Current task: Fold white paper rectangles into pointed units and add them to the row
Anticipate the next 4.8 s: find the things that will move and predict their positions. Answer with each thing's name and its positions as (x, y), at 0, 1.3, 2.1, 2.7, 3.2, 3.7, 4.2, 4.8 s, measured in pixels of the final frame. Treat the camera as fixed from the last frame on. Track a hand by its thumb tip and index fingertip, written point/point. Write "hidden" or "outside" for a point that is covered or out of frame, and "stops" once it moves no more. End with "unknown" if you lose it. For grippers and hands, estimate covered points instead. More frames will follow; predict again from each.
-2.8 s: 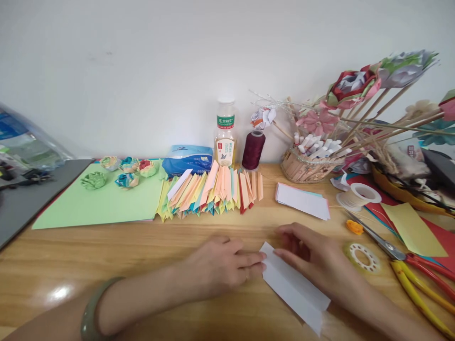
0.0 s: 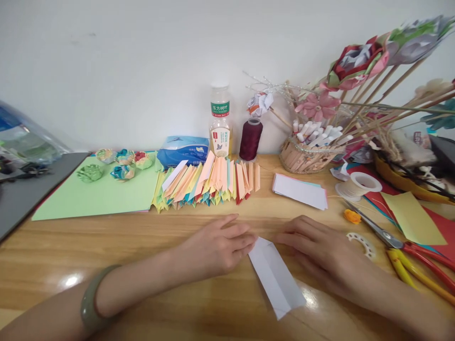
white paper rectangle: (276, 277) (263, 233) (264, 231) (264, 230) (266, 271) (274, 268) (273, 271) (272, 273)
left hand: (246, 251)/(255, 245) (252, 263)/(253, 259) (251, 262)/(248, 263) (256, 261)/(254, 258) (246, 249)/(252, 240) (245, 254)/(257, 245) stops
right hand: (292, 247)/(271, 244) (279, 250)/(266, 254) (271, 246)/(273, 255) (272, 245)/(271, 249) (272, 279)/(253, 269) (271, 234)/(267, 235) (271, 240)/(263, 242) (279, 257)/(262, 250)

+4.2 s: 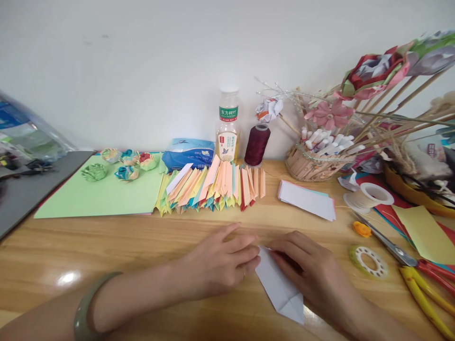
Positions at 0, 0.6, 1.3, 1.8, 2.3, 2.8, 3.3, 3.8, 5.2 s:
white paper rectangle: (279, 284) (279, 287) (279, 287) (269, 252) (271, 252) (269, 248) stops
left hand: (251, 265)/(260, 259) (250, 265)/(263, 258) (250, 267)/(261, 259) (245, 263)/(248, 261) (252, 256)/(248, 263) (253, 254)/(254, 259) (252, 250)/(253, 255) (251, 247)/(251, 253) (256, 266)/(262, 261)
right hand: (277, 251)/(268, 252) (287, 270)/(267, 261) (283, 270)/(270, 266) (303, 269)/(291, 268) (293, 268)/(287, 260) (290, 252)/(290, 261) (289, 247)/(289, 259) (290, 245)/(287, 252) (303, 267)/(284, 265)

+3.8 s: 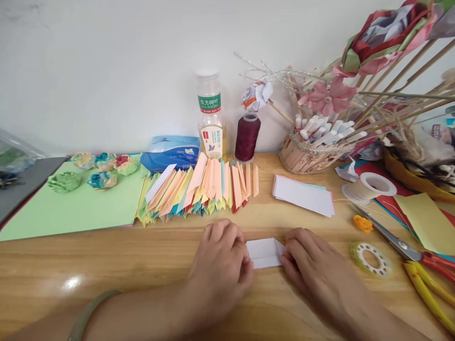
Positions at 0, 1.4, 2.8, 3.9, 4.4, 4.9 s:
white paper rectangle: (264, 253) (265, 256) (267, 269) (263, 260) (263, 259) (268, 259)
left hand: (244, 255)/(244, 261) (249, 278)/(256, 270) (260, 283)/(254, 271) (247, 265)/(245, 274) (244, 263)/(244, 271) (249, 282)/(261, 267)
right hand: (286, 250)/(284, 257) (301, 275)/(281, 272) (289, 270)/(274, 257) (281, 254)/(283, 263) (281, 254)/(282, 263) (285, 251)/(287, 260)

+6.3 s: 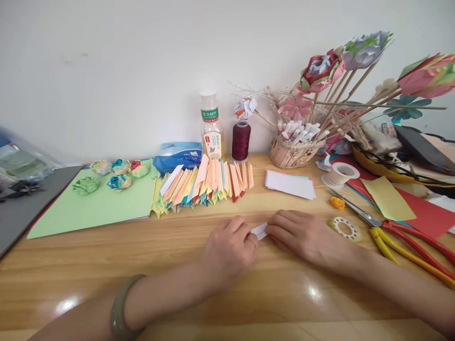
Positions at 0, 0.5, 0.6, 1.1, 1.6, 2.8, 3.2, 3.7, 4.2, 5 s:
white paper rectangle: (259, 231) (258, 233) (257, 233) (259, 233) (253, 233) (256, 287) (250, 267) (159, 219) (162, 216) (182, 185)
left hand: (255, 240)/(250, 245) (246, 232)/(246, 236) (245, 233)/(245, 235) (239, 236)/(243, 236) (250, 237)/(251, 227) (234, 285)/(233, 299) (218, 265)/(225, 284) (159, 179)/(164, 173) (146, 206)/(157, 202) (179, 207)/(181, 179)
right hand: (274, 236)/(267, 237) (265, 223)/(267, 230) (266, 222)/(268, 229) (275, 219)/(270, 224) (275, 233)/(278, 241) (277, 293)/(285, 306) (284, 269)/(289, 292) (293, 233)/(294, 247) (291, 207)/(287, 206) (296, 202)/(292, 185)

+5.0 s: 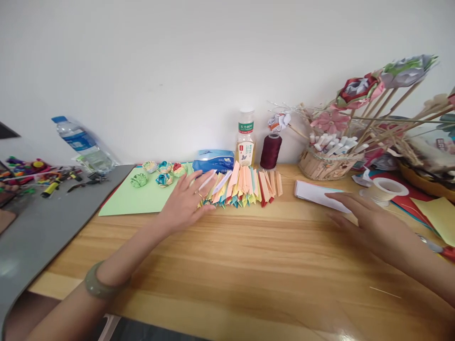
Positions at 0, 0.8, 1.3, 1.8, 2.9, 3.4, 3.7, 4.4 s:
white paper rectangle: (321, 196) (301, 212) (284, 247) (282, 241) (279, 239) stops
left hand: (216, 203)/(220, 179) (245, 213)/(252, 204) (270, 259)/(275, 257) (259, 246)/(263, 247) (253, 242)/(254, 244) (252, 239)/(252, 240) (251, 239)/(253, 243) (245, 234)/(249, 237)
right hand: (330, 213)/(326, 196) (326, 231)/(310, 221) (308, 257)/(292, 255) (305, 243)/(305, 250) (297, 234)/(305, 242) (297, 236)/(305, 243) (296, 237)/(303, 242) (300, 238)/(303, 245)

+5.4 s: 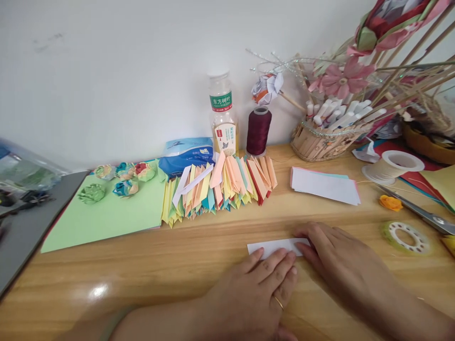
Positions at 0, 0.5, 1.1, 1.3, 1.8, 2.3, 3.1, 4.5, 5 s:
white paper rectangle: (277, 248) (277, 248) (279, 247) (278, 248) (278, 250) (283, 251) (282, 251) (251, 246) (249, 249)
left hand: outside/(296, 271) outside/(296, 271) outside/(297, 272) outside/(296, 270) (285, 336)/(273, 278) (283, 325)/(273, 278) (258, 301)/(252, 279) (268, 285)/(266, 240) (242, 247)/(253, 238)
right hand: (301, 240)/(301, 242) (304, 241)/(302, 240) (334, 256)/(314, 235) (309, 308)/(292, 263) (317, 303)/(300, 262) (299, 314)/(288, 262) (348, 290)/(320, 264) (261, 260)/(243, 233) (270, 257)/(245, 246)

